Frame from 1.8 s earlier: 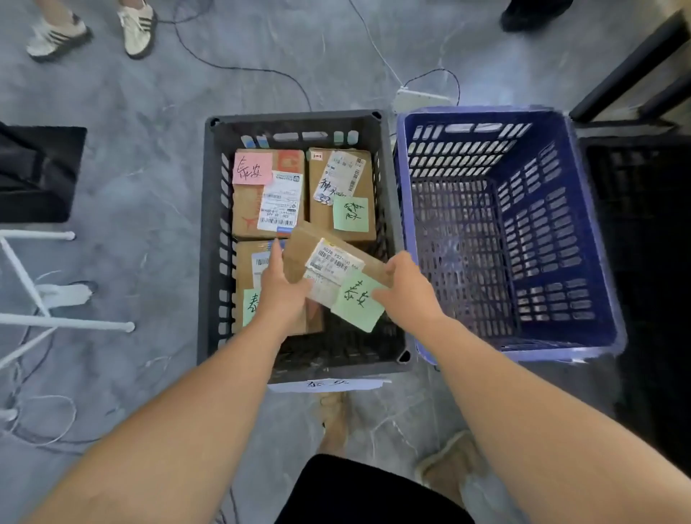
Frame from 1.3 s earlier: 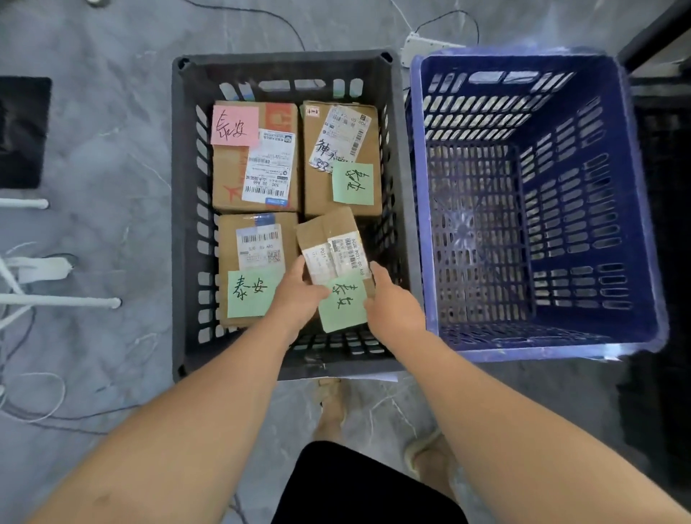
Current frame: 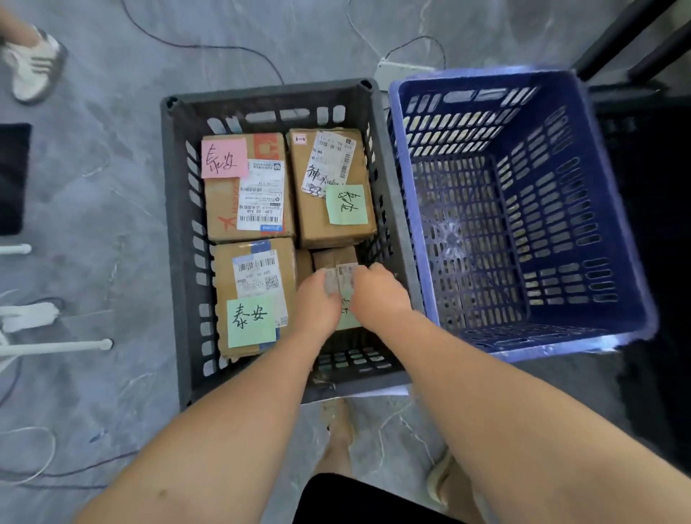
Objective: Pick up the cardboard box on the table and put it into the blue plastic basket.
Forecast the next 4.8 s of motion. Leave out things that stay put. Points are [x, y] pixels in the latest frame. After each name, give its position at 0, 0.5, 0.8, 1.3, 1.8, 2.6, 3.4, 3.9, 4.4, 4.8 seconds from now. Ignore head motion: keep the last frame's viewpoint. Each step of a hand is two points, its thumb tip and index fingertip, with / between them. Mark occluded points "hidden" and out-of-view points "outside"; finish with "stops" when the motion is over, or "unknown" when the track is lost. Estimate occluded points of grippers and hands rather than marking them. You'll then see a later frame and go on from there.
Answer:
left hand: [333, 288]/[333, 270] [449, 324]/[413, 262] outside/[683, 376] outside outside outside outside outside unknown
right hand: [360, 292]/[360, 278] [485, 325]/[489, 294] outside outside unknown

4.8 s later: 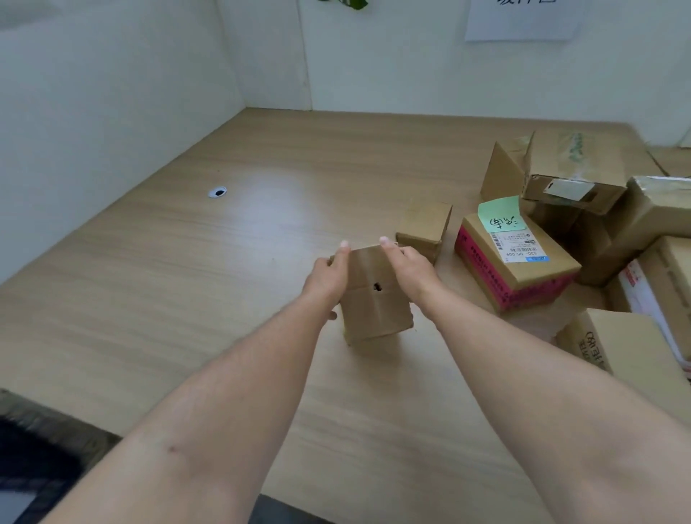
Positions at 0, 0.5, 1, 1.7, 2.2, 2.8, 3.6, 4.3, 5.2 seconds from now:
small taped cardboard box with green note: [374, 292] [299, 300] [160, 344] outside outside outside outside outside outside
left hand: [342, 241]/[337, 265] [259, 297]/[248, 265] [124, 332]/[131, 332] outside outside outside outside outside outside
right hand: [382, 235]/[385, 256] [318, 276]/[326, 259] [164, 310]/[175, 321] outside outside outside outside outside outside

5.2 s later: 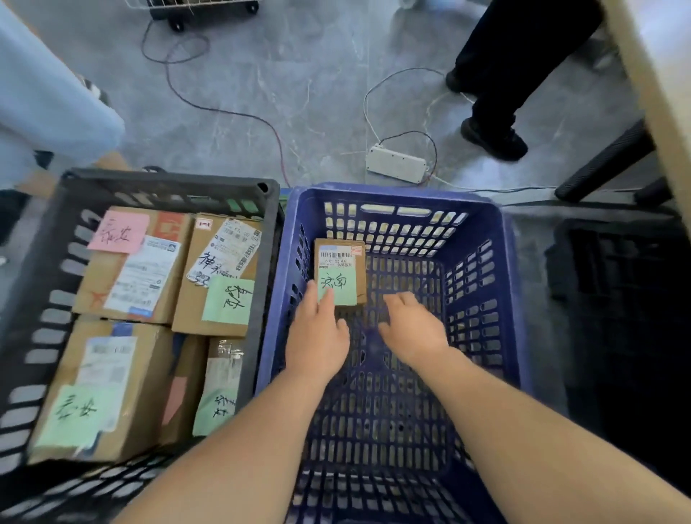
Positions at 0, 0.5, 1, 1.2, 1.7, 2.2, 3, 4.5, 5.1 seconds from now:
left hand: [340, 314]/[326, 280] [409, 381]/[384, 301] outside unknown
right hand: [381, 320]/[385, 296] [454, 393]/[473, 360] outside unknown

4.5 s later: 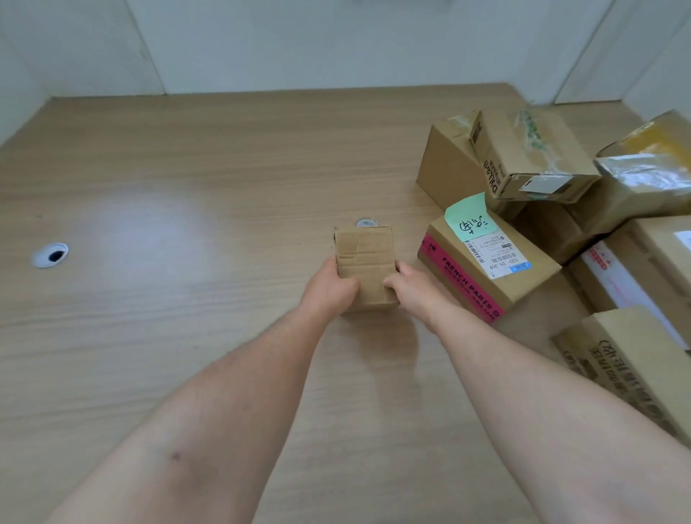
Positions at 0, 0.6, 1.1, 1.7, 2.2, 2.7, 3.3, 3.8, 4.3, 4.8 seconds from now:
small cardboard box with pale green note: [365, 267] [334, 357] [306, 438] outside outside outside hidden hidden outside outside
left hand: [354, 281]/[350, 260] [300, 303]/[291, 315] [263, 439]/[267, 411] outside outside unknown
right hand: [385, 282]/[378, 266] [361, 302]/[361, 311] [338, 408]/[335, 402] outside/[175, 488] outside outside unknown

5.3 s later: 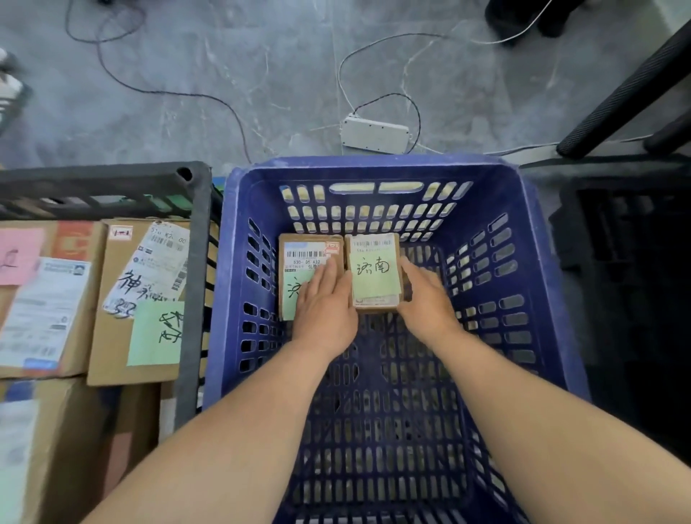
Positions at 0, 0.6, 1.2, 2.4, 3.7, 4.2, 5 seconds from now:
left hand: [347, 300]/[345, 258] [414, 459]/[384, 361] unknown
right hand: [404, 300]/[401, 256] [483, 441]/[463, 394] unknown

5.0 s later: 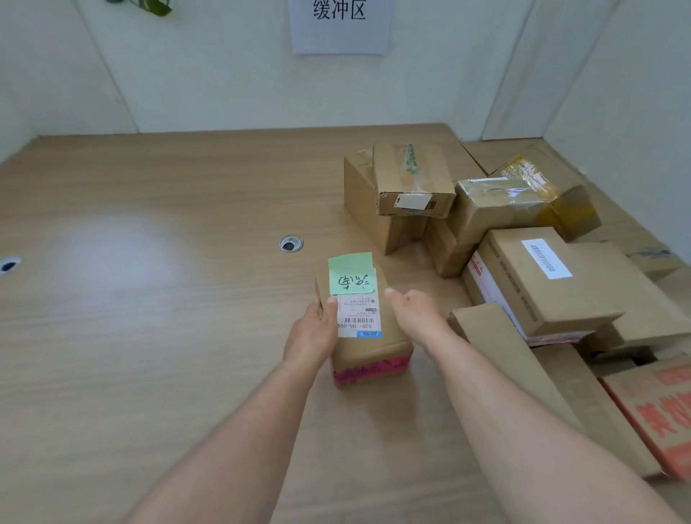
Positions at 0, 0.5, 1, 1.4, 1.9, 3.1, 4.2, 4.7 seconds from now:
cardboard box with pink tape: [363, 324] [352, 384] [265, 483] outside outside outside hidden hidden
left hand: [329, 296]/[326, 299] [299, 328]/[314, 349] [118, 503]/[194, 479] outside outside unknown
right hand: [388, 287]/[405, 307] [376, 324]/[366, 351] [320, 436]/[291, 454] outside outside unknown

